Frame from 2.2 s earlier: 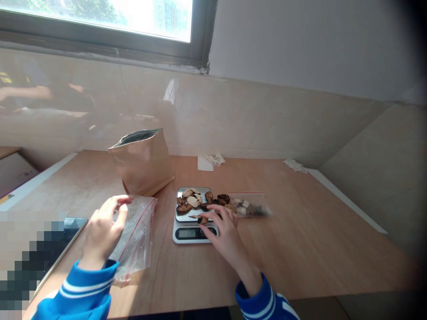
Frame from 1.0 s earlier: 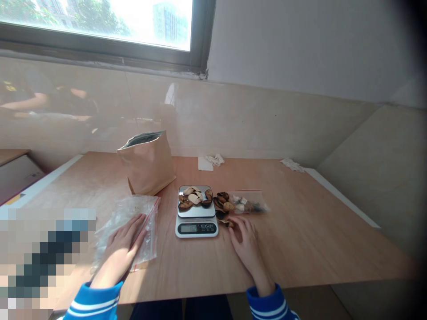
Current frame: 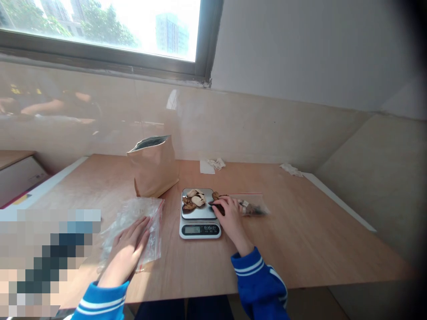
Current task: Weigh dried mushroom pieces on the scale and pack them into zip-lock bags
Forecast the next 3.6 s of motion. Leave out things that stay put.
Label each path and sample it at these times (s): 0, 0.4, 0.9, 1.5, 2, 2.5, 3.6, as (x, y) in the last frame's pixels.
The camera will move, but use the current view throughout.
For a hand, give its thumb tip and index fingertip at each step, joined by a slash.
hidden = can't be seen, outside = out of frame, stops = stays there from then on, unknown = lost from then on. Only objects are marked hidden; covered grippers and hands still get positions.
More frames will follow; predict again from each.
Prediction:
tan dried mushroom slice: (232, 224) (234, 224) (226, 208) (211, 204) stops
left hand: (146, 233)/(150, 220) (146, 232)/(150, 219) (147, 232)/(151, 220) (147, 232)/(151, 220) (146, 232)/(150, 219) (143, 232)/(148, 220) (174, 230)/(181, 220)
right hand: (217, 205)/(215, 204) (245, 223)/(240, 214) (227, 212)/(228, 203) (236, 230)/(230, 224) (232, 231)/(230, 217) (230, 232)/(228, 219) (200, 227)/(193, 223)

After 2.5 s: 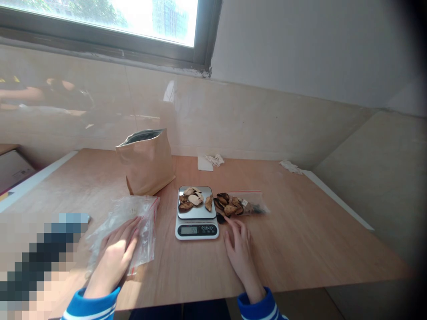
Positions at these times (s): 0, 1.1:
left hand: (136, 234)/(141, 220) (169, 234)/(176, 224)
right hand: (229, 232)/(226, 218) (197, 231)/(189, 226)

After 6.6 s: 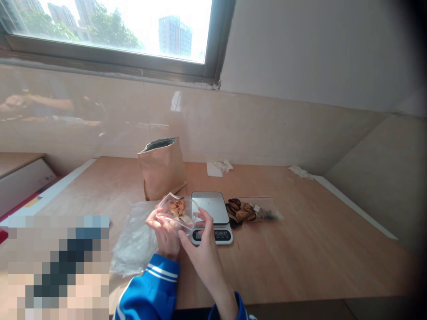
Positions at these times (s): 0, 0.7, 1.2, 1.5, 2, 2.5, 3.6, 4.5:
clear zip-lock bag with red seal: (177, 212) (211, 238) (213, 246) (213, 245) (209, 243) (209, 245) stops
bunch of pale and brown mushroom slices: (179, 211) (209, 234) (213, 252) (212, 249) (208, 247) (208, 248) stops
left hand: (159, 219)/(160, 212) (193, 228)/(193, 220) (188, 223)/(191, 224) (185, 224)/(186, 226) (185, 228)/(182, 234) (182, 231)/(181, 230) (186, 234)/(181, 231) (190, 236)/(187, 233)
right hand: (184, 232)/(200, 210) (231, 230)/(220, 219) (247, 231)/(236, 220) (243, 232)/(232, 228) (238, 231)/(232, 230) (241, 233)/(232, 231) (238, 235)/(235, 233) (229, 237)/(223, 234)

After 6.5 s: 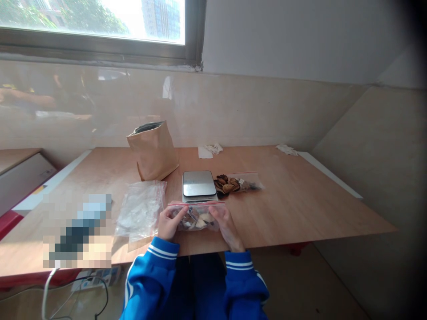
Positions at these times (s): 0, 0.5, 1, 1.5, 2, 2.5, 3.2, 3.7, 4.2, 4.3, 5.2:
clear zip-lock bag with red seal: (196, 217) (195, 217) (195, 217) (195, 217) (195, 217) (193, 217) (192, 217) (192, 218) (193, 217) (194, 217) (245, 194)
bunch of pale and brown mushroom slices: (196, 219) (195, 219) (195, 220) (195, 220) (195, 220) (193, 220) (192, 222) (192, 222) (193, 220) (194, 220) (247, 196)
left hand: (188, 208)/(188, 208) (188, 208)/(188, 209) (191, 209)/(190, 209) (188, 209)/(188, 208) (190, 210)/(191, 208) (188, 208)/(188, 209) (190, 209)/(190, 211) (190, 208)/(190, 210) (182, 204)/(185, 207) (180, 204)/(185, 208) (173, 203)/(188, 214)
right hand: (208, 207)/(204, 205) (205, 206)/(204, 207) (202, 207)/(200, 206) (202, 206)/(202, 205) (201, 212)/(199, 209) (195, 209)/(197, 209) (193, 210)/(192, 211) (195, 208)/(193, 211) (204, 203)/(197, 208) (207, 202)/(199, 209) unknown

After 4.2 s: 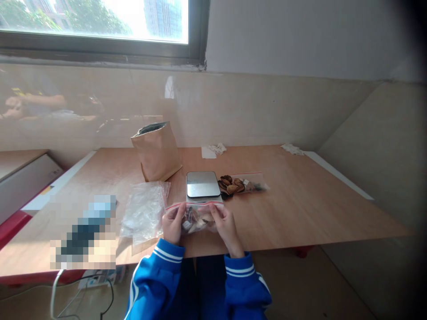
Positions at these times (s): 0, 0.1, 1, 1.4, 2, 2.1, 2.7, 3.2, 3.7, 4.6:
clear zip-lock bag with red seal: (198, 218) (199, 218) (250, 194) (266, 187) stops
bunch of pale and brown mushroom slices: (198, 221) (199, 221) (253, 197) (270, 190) (268, 186) stops
handful of brown mushroom pieces: (231, 186) (231, 186) (231, 186) (231, 186) (230, 183) (229, 184) (217, 172) (198, 179) (208, 171) (208, 171)
black mushroom chunk: hidden hidden hidden hidden (225, 171) (225, 171) (225, 171) (225, 171) (224, 173) (206, 176)
left hand: (187, 205)/(189, 208) (185, 205)/(189, 208) (177, 204)/(192, 215) (176, 204)/(190, 217) stops

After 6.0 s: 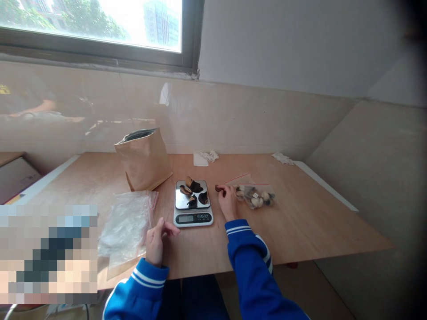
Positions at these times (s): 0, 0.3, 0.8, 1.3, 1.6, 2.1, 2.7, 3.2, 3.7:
brown curled mushroom piece: (220, 189) (218, 192) (217, 191) (217, 191) (217, 190) (217, 191) (218, 189) (216, 184) (197, 199)
dark mushroom wedge: (192, 201) (192, 201) (192, 201) (193, 201) (216, 210) (222, 220) stops
round dark mushroom piece: (204, 198) (204, 198) (204, 198) (203, 199) (218, 184) hidden hidden hidden hidden
brown mushroom strip: (185, 191) (185, 191) (185, 191) (185, 191) (185, 191) (186, 191) (186, 191) (182, 200) (177, 201)
left hand: (164, 219)/(176, 234) (162, 224)/(180, 236) (190, 205)/(188, 199) (190, 205)/(191, 203) (212, 213)/(214, 212) (196, 194)/(197, 188) (185, 191)/(188, 187) (185, 196)/(185, 188) (180, 197)/(179, 193)
right hand: (222, 191)/(218, 189) (220, 192)/(215, 191) (220, 192)/(216, 189) (206, 193)/(205, 191) (223, 183)/(226, 182) (217, 192)/(214, 187) (222, 193)/(216, 187) (219, 187)/(214, 185) (215, 189)/(207, 182)

